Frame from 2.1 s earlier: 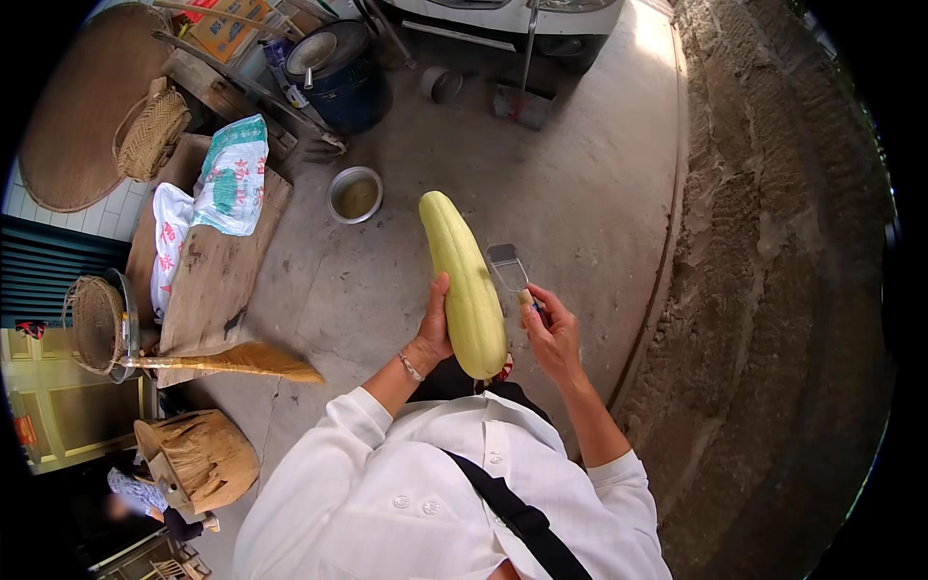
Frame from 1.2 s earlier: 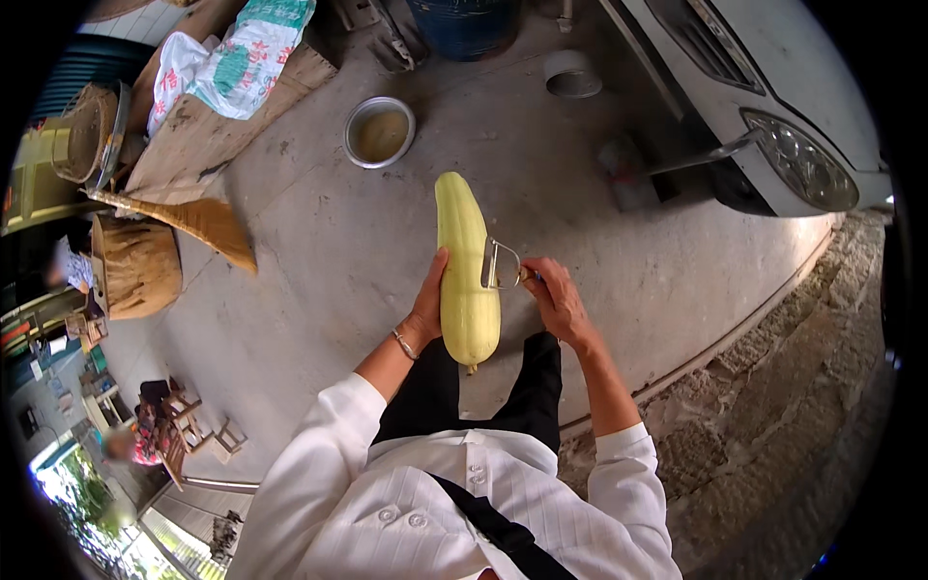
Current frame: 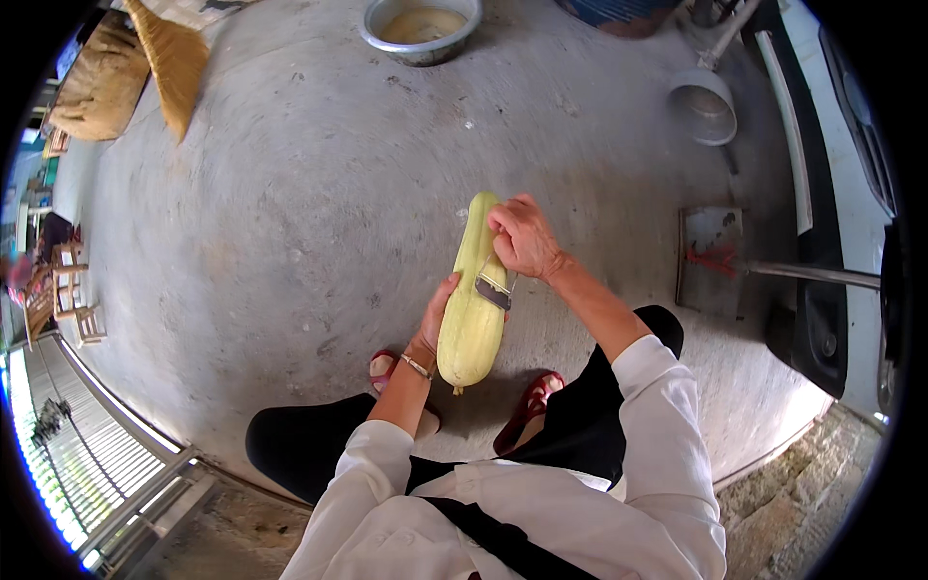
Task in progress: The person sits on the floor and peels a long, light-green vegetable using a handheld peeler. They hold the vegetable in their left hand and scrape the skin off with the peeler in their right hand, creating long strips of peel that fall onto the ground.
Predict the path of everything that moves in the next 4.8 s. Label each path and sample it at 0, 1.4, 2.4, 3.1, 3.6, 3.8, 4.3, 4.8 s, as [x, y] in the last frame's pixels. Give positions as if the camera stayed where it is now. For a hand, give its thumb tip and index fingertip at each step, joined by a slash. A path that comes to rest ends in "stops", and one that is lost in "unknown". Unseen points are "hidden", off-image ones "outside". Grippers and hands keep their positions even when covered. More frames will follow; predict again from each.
long light-green gourd: [473, 297] [503, 311] [511, 307] [520, 318] [525, 325] [507, 306] [501, 315] [511, 316]
metal vegetable peeler: [496, 286] [536, 248] [548, 227] [554, 247] [586, 181] [558, 228] [523, 308] [537, 271]
left hand: [452, 269]/[497, 278] [478, 284]/[524, 298] [480, 313]/[523, 315] [494, 321]/[533, 332] [484, 349]/[533, 348] [484, 306]/[519, 305] [481, 281]/[515, 285] [497, 295]/[528, 307]
right hand: [505, 232]/[503, 231] [538, 202]/[542, 204] [558, 184]/[562, 188] [563, 192]/[567, 198] [604, 168]/[602, 173] [568, 186]/[570, 192] [520, 248]/[527, 254] [542, 214]/[549, 221]

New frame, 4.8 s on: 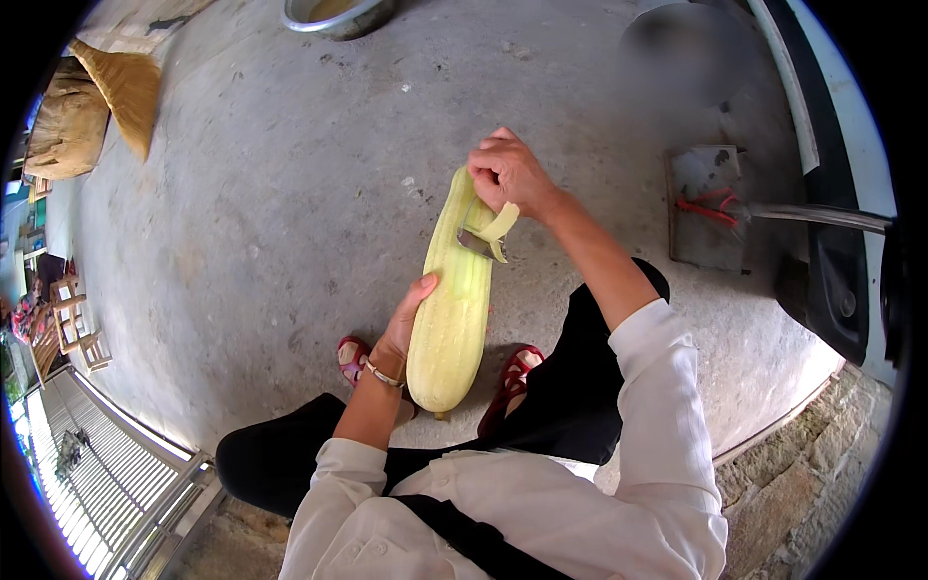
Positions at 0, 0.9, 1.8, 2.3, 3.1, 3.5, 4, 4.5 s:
long light-green gourd: [454, 293] [460, 295] [469, 306] [465, 300] [451, 283] [462, 294] [468, 294] [439, 285]
metal vegetable peeler: [484, 236] [502, 208] [548, 150] [527, 168] [469, 283] [492, 212] [528, 159] [460, 283]
left hand: [429, 270]/[478, 279] [429, 305]/[478, 298] [425, 337]/[466, 309] [420, 333]/[464, 303] [413, 257]/[466, 260] [432, 276]/[476, 280] [426, 299]/[472, 294] [399, 258]/[465, 262]
right hand: [484, 170]/[492, 176] [506, 145]/[509, 152] [557, 113]/[559, 121] [538, 124]/[543, 135] [468, 211]/[476, 220] [501, 153]/[506, 163] [546, 132]/[546, 138] [463, 204]/[471, 213]

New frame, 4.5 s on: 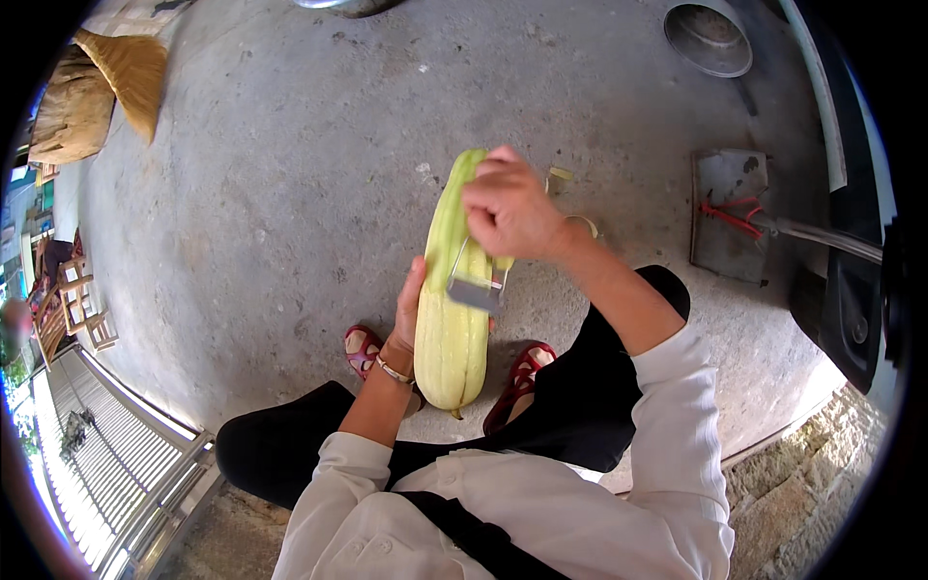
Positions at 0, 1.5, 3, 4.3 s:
long light-green gourd: [454, 283] [463, 283] [478, 291] [481, 294]
metal vegetable peeler: [477, 283] [477, 287] [513, 208] [504, 213]
left hand: [413, 252]/[482, 258] [413, 264]/[491, 266] [459, 290]/[485, 279] [455, 275]/[502, 278]
right hand: [483, 198]/[492, 208] [490, 205]/[498, 215] [533, 142]/[541, 154] [520, 155]/[525, 167]

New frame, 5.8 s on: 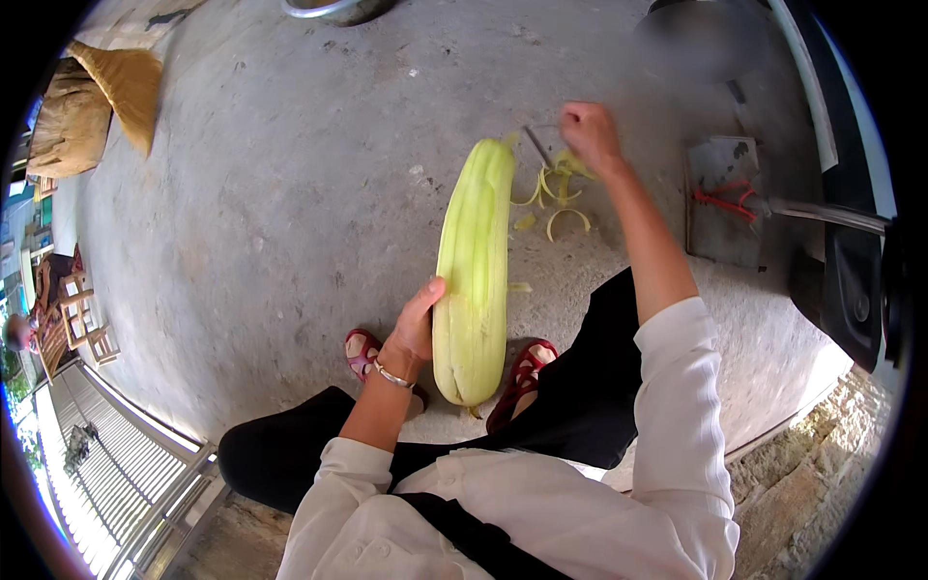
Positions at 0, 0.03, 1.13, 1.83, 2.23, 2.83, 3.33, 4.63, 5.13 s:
long light-green gourd: [473, 274] [470, 273] [476, 286] [465, 270] [468, 279] [490, 288] [463, 275] [472, 272] [466, 281]
metal vegetable peeler: [544, 146] [533, 157] [514, 185] [483, 276] [483, 260] [557, 149] [488, 285] [517, 214] [486, 272]
left hand: [438, 279]/[480, 269] [430, 275]/[477, 268] [449, 278]/[489, 276] [428, 263]/[469, 260] [441, 263]/[485, 266] [467, 303]/[500, 289] [434, 259]/[486, 260] [450, 272]/[492, 267] [446, 275]/[487, 274]
right hand: [564, 123]/[565, 131] [553, 126]/[555, 135] [532, 135]/[538, 144] [488, 201]/[499, 210] [489, 188]/[502, 200] [579, 112]/[576, 118] [496, 208]/[507, 219] [529, 155]/[535, 163] [495, 202]/[507, 214]

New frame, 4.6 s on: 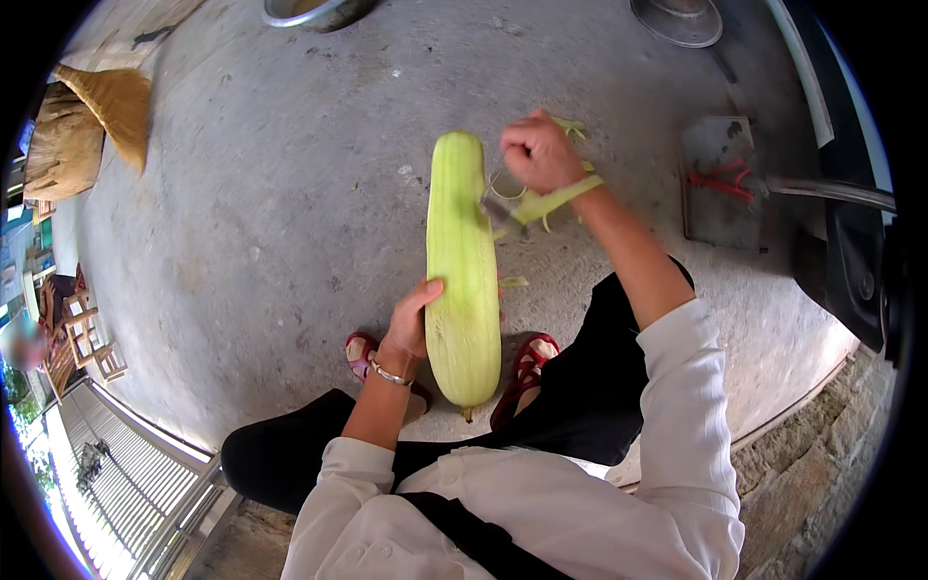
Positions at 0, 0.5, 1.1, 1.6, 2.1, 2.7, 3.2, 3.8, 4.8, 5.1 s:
long light-green gourd: [461, 270] [456, 279] [480, 291] [472, 293] [467, 287] [466, 286] [469, 290] [457, 269] [474, 278] [465, 272]
metal vegetable peeler: [505, 207] [474, 269] [537, 136] [502, 194] [506, 188] [524, 142] [534, 135] [480, 252] [525, 147] [482, 265]
left hand: [438, 271]/[482, 263] [435, 274]/[478, 271] [460, 315]/[488, 290] [457, 305]/[490, 292] [451, 300]/[486, 287] [445, 302]/[488, 290] [448, 301]/[484, 290] [440, 279]/[480, 260] [450, 307]/[482, 281] [452, 288]/[469, 257]
right hand: [513, 148]/[519, 155] [479, 198]/[492, 208] [561, 113]/[563, 118] [514, 131]/[524, 143] [525, 130]/[532, 139] [540, 117]/[544, 127] [563, 105]/[563, 114] [489, 180]/[498, 189] [545, 114]/[549, 127] [488, 190]/[497, 199]

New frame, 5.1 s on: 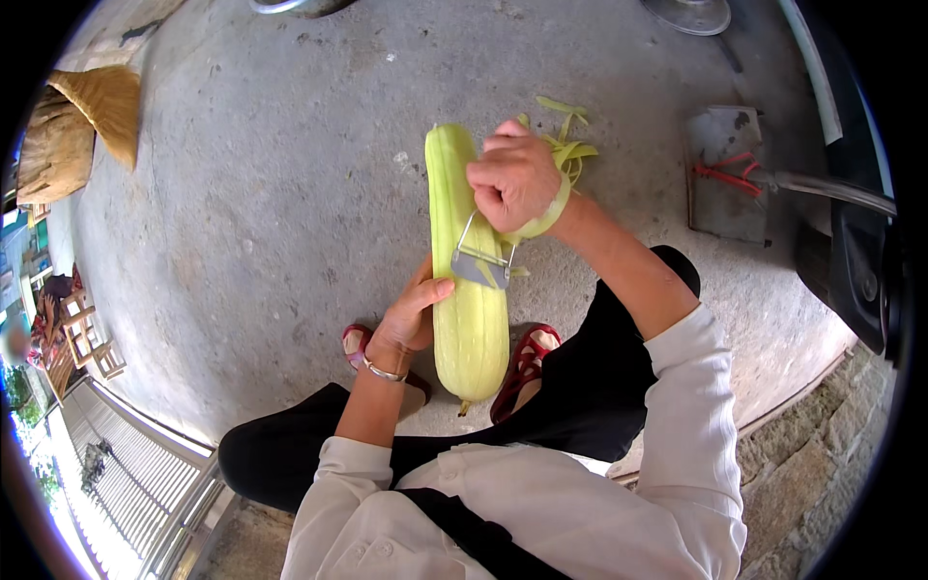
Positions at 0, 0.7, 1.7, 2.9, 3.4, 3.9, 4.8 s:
metal vegetable peeler: [483, 258] [497, 196] [513, 186] [479, 278] [495, 186] [527, 121] [498, 182]
left hand: [452, 283]/[469, 248] [453, 305]/[476, 263] [456, 321]/[475, 269] [429, 249]/[474, 253] [451, 272]/[488, 269] [452, 293]/[492, 282] [459, 282]/[488, 277]
right hand: [489, 179]/[499, 189] [512, 135]/[523, 145] [519, 121]/[531, 134] [478, 205]/[488, 210] [508, 127]/[516, 138] [551, 95]/[550, 100] [517, 117]/[529, 131]

